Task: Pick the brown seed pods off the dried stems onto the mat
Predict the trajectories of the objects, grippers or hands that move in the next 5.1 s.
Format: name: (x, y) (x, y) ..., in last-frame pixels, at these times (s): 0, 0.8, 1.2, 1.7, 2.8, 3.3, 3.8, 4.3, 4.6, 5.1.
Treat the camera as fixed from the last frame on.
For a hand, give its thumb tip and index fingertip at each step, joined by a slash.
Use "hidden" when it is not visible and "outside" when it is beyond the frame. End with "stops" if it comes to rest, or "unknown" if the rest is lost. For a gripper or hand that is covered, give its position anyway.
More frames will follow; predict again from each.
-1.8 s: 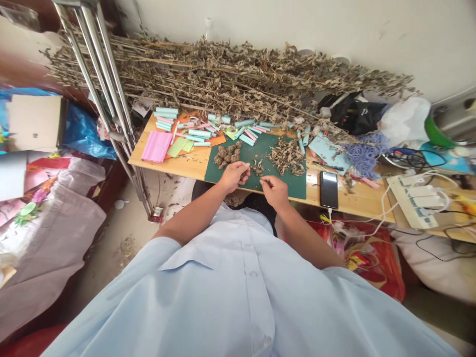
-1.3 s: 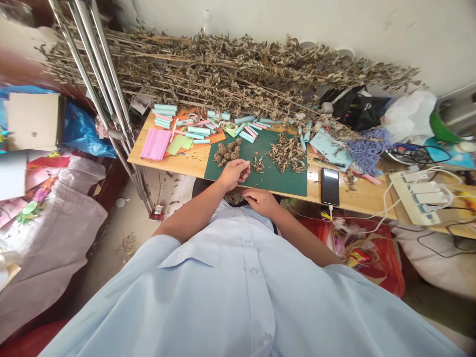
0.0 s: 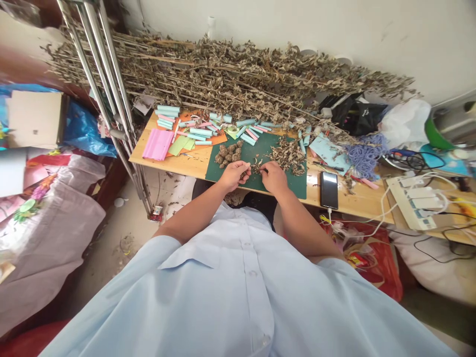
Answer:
small dried sprig: (257, 169) (253, 168) (253, 167) (253, 167) (252, 169) (252, 169) (253, 169) (253, 170) (245, 189) hidden
right hand: (262, 171)/(260, 170) (257, 168)/(253, 168) (257, 166)/(254, 165) (257, 165)/(255, 169) (254, 169)/(253, 173) (255, 168)/(253, 173) (255, 169)/(253, 173) (256, 173)/(255, 177) (249, 192)/(249, 193) (255, 165)/(253, 161)

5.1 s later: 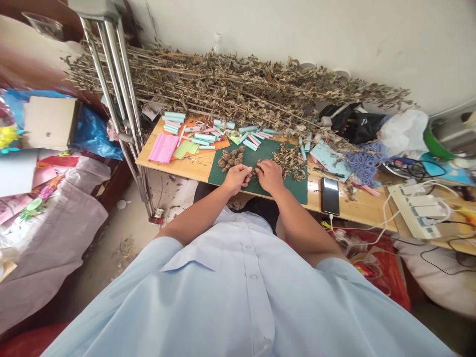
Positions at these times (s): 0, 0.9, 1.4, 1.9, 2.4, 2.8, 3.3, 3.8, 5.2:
right hand: (257, 170)/(255, 166) (259, 177)/(249, 175) (266, 169)/(263, 165) (254, 174)/(255, 166) (254, 181)/(256, 169) (258, 173)/(256, 175) (261, 171)/(259, 174) (261, 170)/(260, 172) (271, 173)/(266, 170)

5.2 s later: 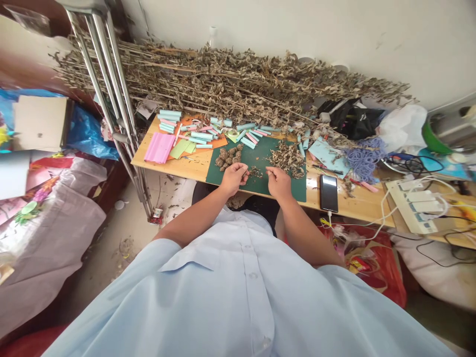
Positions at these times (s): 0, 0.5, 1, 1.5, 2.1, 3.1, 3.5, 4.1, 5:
clump of crumbled dried leaves: (246, 176) (260, 172) (260, 172) (260, 172) (257, 174) stops
left hand: (250, 165)/(246, 170) (262, 163)/(261, 167) (262, 182)/(265, 173) (260, 176)/(264, 161) (250, 178)/(253, 178) (251, 176)/(255, 168) (246, 176)/(255, 167) (250, 173)/(252, 176) (250, 173)/(251, 173)
right hand: (270, 171)/(265, 168) (272, 179)/(267, 175) (275, 179)/(269, 176) (275, 180)/(270, 177) (270, 179)/(264, 177) (258, 176)/(255, 170) (253, 179)/(259, 168) (253, 179)/(255, 168) (257, 175)/(255, 169)

